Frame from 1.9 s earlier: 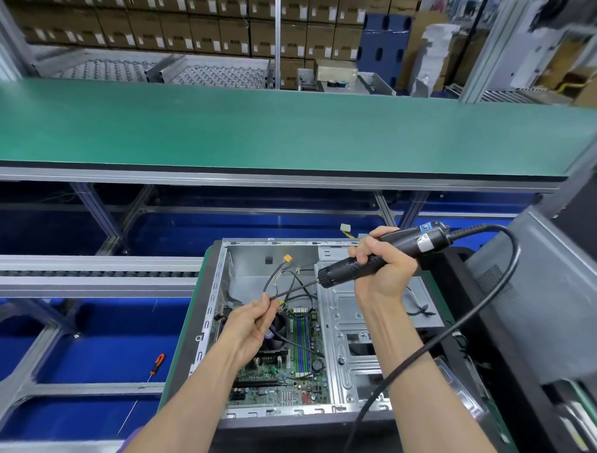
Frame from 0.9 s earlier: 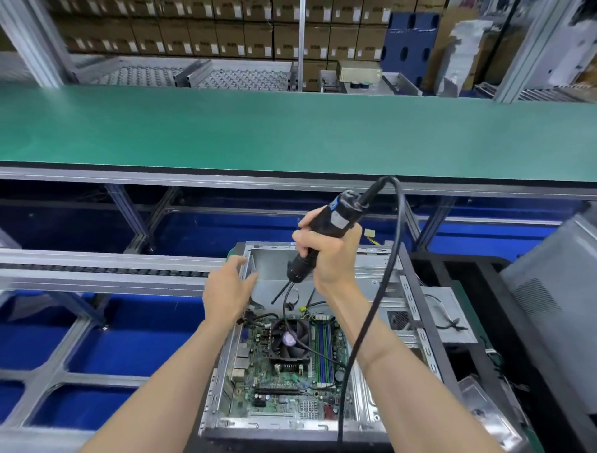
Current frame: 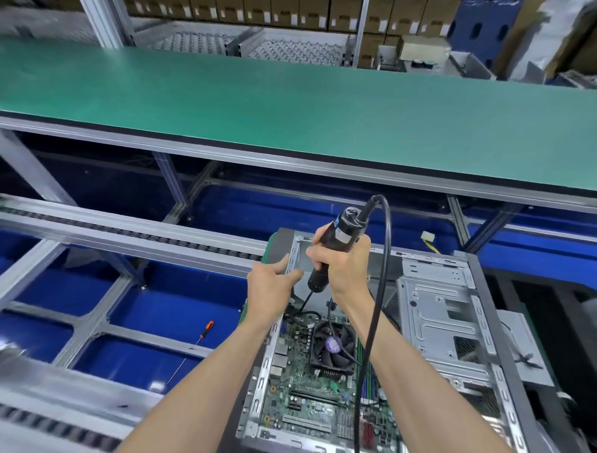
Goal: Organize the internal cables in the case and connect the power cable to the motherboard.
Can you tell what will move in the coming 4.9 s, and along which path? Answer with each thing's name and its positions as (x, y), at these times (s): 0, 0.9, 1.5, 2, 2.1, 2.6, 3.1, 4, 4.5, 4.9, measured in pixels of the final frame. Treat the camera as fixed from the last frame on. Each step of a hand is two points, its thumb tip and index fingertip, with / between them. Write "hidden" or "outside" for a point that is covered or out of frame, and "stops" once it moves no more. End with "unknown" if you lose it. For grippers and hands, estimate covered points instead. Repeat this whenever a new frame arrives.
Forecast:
black corded electric screwdriver: (338, 241) (303, 239) (427, 258) (477, 291) (476, 290) (472, 291) (474, 285) (475, 292) (503, 270) (496, 265)
left hand: (299, 268)/(291, 254) (291, 264)/(291, 265) (293, 255)/(296, 267) (282, 256)/(292, 245) (286, 278)/(296, 246) (288, 290)/(309, 252) (293, 277)/(298, 273) (301, 265)/(304, 264) (292, 334)/(279, 315) (261, 330)/(261, 318)
right hand: (309, 248)/(314, 242) (280, 263)/(285, 252) (386, 253)/(396, 243) (471, 266)/(489, 261) (470, 265)/(488, 260) (468, 266)/(481, 257) (467, 259)/(484, 253) (474, 263)/(491, 264) (478, 244)/(500, 239) (445, 253)/(467, 246)

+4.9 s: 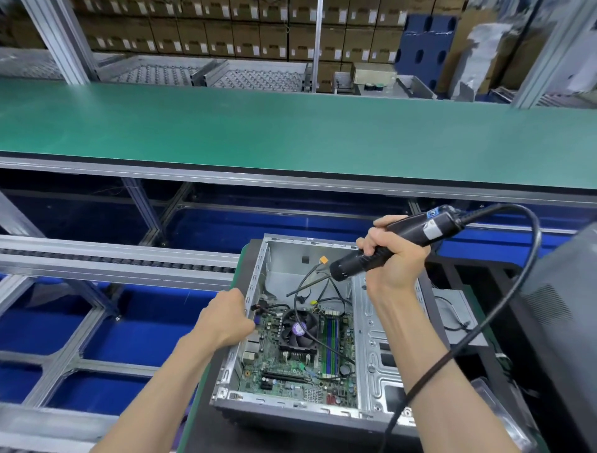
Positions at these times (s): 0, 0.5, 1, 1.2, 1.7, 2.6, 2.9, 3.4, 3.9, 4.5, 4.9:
black corded electric screwdriver: (401, 237) (385, 230) (355, 226) (334, 221) (280, 238) (266, 240) (258, 241) (254, 246) (320, 238) (371, 238) (377, 237)
open metal computer case: (336, 334) (331, 339) (342, 340) (353, 338) (352, 331) stops
left hand: (235, 323)/(234, 312) (235, 296)/(235, 284) (258, 266)/(260, 259) (273, 266)/(274, 265) (239, 260)/(227, 275) (236, 264)/(229, 275) (238, 265)/(233, 277) (236, 266)/(233, 272) (228, 241)/(216, 260) (223, 229)/(257, 224) (241, 251)/(257, 255)
right hand: (368, 233)/(380, 226) (348, 231)/(356, 224) (320, 233)/(325, 225) (301, 227)/(309, 222) (257, 246)/(260, 239) (241, 251)/(241, 243) (237, 260)/(239, 252) (235, 264)/(237, 258) (297, 240)/(302, 229) (366, 222)/(377, 215) (374, 220)/(385, 214)

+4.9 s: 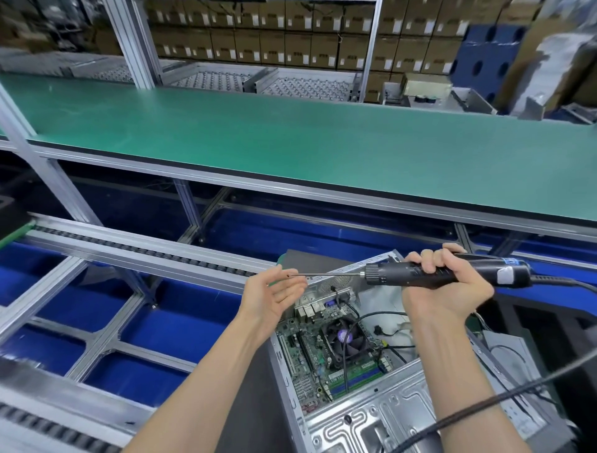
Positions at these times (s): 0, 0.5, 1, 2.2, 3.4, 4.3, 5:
black corded electric screwdriver: (438, 274) (436, 276) (440, 277) (420, 268) (332, 275) (290, 275) (285, 276)
left hand: (282, 267)/(297, 273) (285, 275)/(293, 271) (290, 270)/(299, 272) (287, 280)/(289, 290) (290, 277)/(290, 291) (285, 288)/(296, 284) (283, 289)/(294, 288)
right hand: (435, 254)/(451, 250) (430, 256)/(444, 251) (435, 256)/(447, 252) (387, 258)/(399, 253) (305, 277)/(310, 270) (270, 289)/(270, 284) (270, 292)/(272, 290)

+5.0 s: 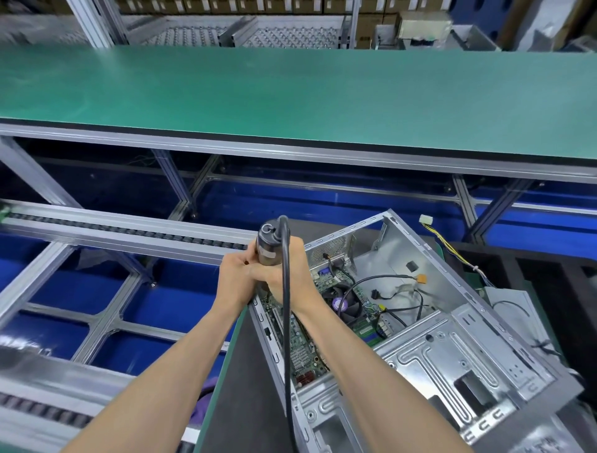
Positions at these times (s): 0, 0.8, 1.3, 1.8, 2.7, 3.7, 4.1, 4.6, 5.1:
black corded electric screwdriver: (269, 247) (368, 245) (398, 264) (330, 308) (295, 352) (317, 392) (303, 404) (361, 451) outside
open metal computer case: (396, 338) (396, 338) (389, 351) (376, 342) (361, 321) stops
left hand: (269, 260)/(279, 259) (272, 251)/(272, 268) (309, 250)/(295, 251) (291, 255)/(275, 261) (250, 310)/(244, 313) (354, 308)/(348, 324) (375, 366)/(374, 374) outside/(395, 424) outside
right hand: (252, 265)/(255, 263) (326, 247)/(334, 235) (354, 264)/(361, 256) (317, 301)/(313, 288) (293, 356)/(280, 349) (328, 390)/(299, 390) (372, 360)/(360, 377) (346, 337)/(341, 334) (309, 388)/(350, 411)

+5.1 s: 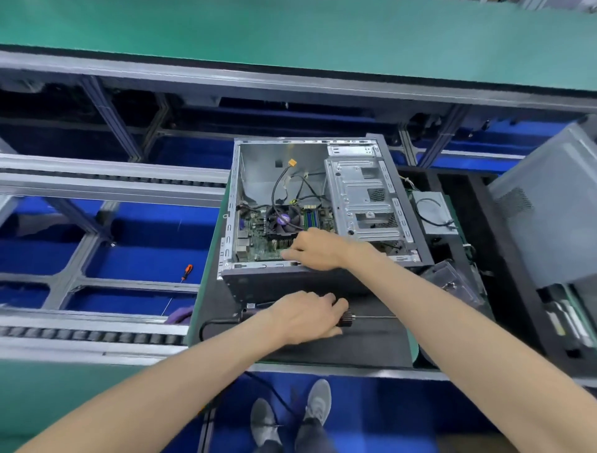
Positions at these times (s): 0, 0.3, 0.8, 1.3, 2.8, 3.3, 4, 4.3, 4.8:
black corded electric screwdriver: (303, 318) (283, 322) (282, 319) (296, 296) stops
open metal computer case: (317, 213) (317, 213) (317, 213) (317, 213) (313, 219) (317, 210) (314, 198) stops
black cable with orange connector: (280, 177) (280, 177) (280, 177) (284, 171) (269, 149) (269, 149) (286, 179) (302, 169) (332, 156)
thin black cable with white tag: hidden hidden hidden hidden (289, 210) (289, 210) (289, 210) (289, 210) (310, 225)
left hand: (343, 325)/(338, 300) (320, 332)/(317, 312) (316, 334)/(326, 309) (273, 181)/(273, 181) (260, 142)/(247, 144) (233, 172)/(257, 142) (256, 208)/(263, 197) (280, 205)/(282, 207) (290, 235)/(286, 235)
right hand: (280, 250)/(311, 261) (276, 253)/(317, 266) (279, 247)/(313, 261) (310, 217)/(305, 213) (330, 184)/(314, 145) (322, 169)/(289, 144) (309, 186)/(295, 178) (299, 209)/(291, 201) (329, 187)/(327, 189)

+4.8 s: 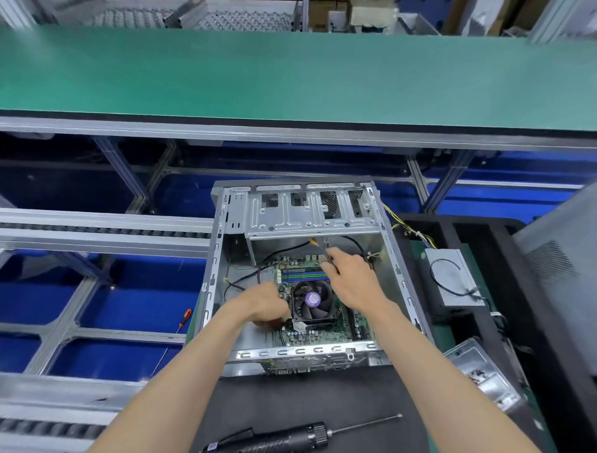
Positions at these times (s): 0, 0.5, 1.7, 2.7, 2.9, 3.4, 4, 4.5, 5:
black cable with orange connector: (319, 247) (323, 268) (325, 279) (323, 285) (322, 284) (321, 291) (321, 281) stops
thin black cable with white tag: (297, 325) (299, 326) (294, 295) (298, 299) (298, 299) (302, 310) (299, 297) (288, 308) (300, 301)
left hand: (280, 316)/(275, 317) (291, 325)/(284, 313) (293, 281)/(295, 297) (296, 295)/(300, 299) (295, 294)/(300, 297) (304, 313)/(307, 304) (301, 296)/(304, 299) (300, 297)/(308, 303) (300, 301)/(303, 308)
right hand: (325, 258)/(323, 259) (309, 278)/(309, 271) (319, 296)/(310, 296) (311, 295)/(304, 292) (311, 295)/(308, 295) (311, 305)/(314, 313) (310, 304)/(310, 307) (307, 298)/(304, 302) (303, 293)/(306, 307)

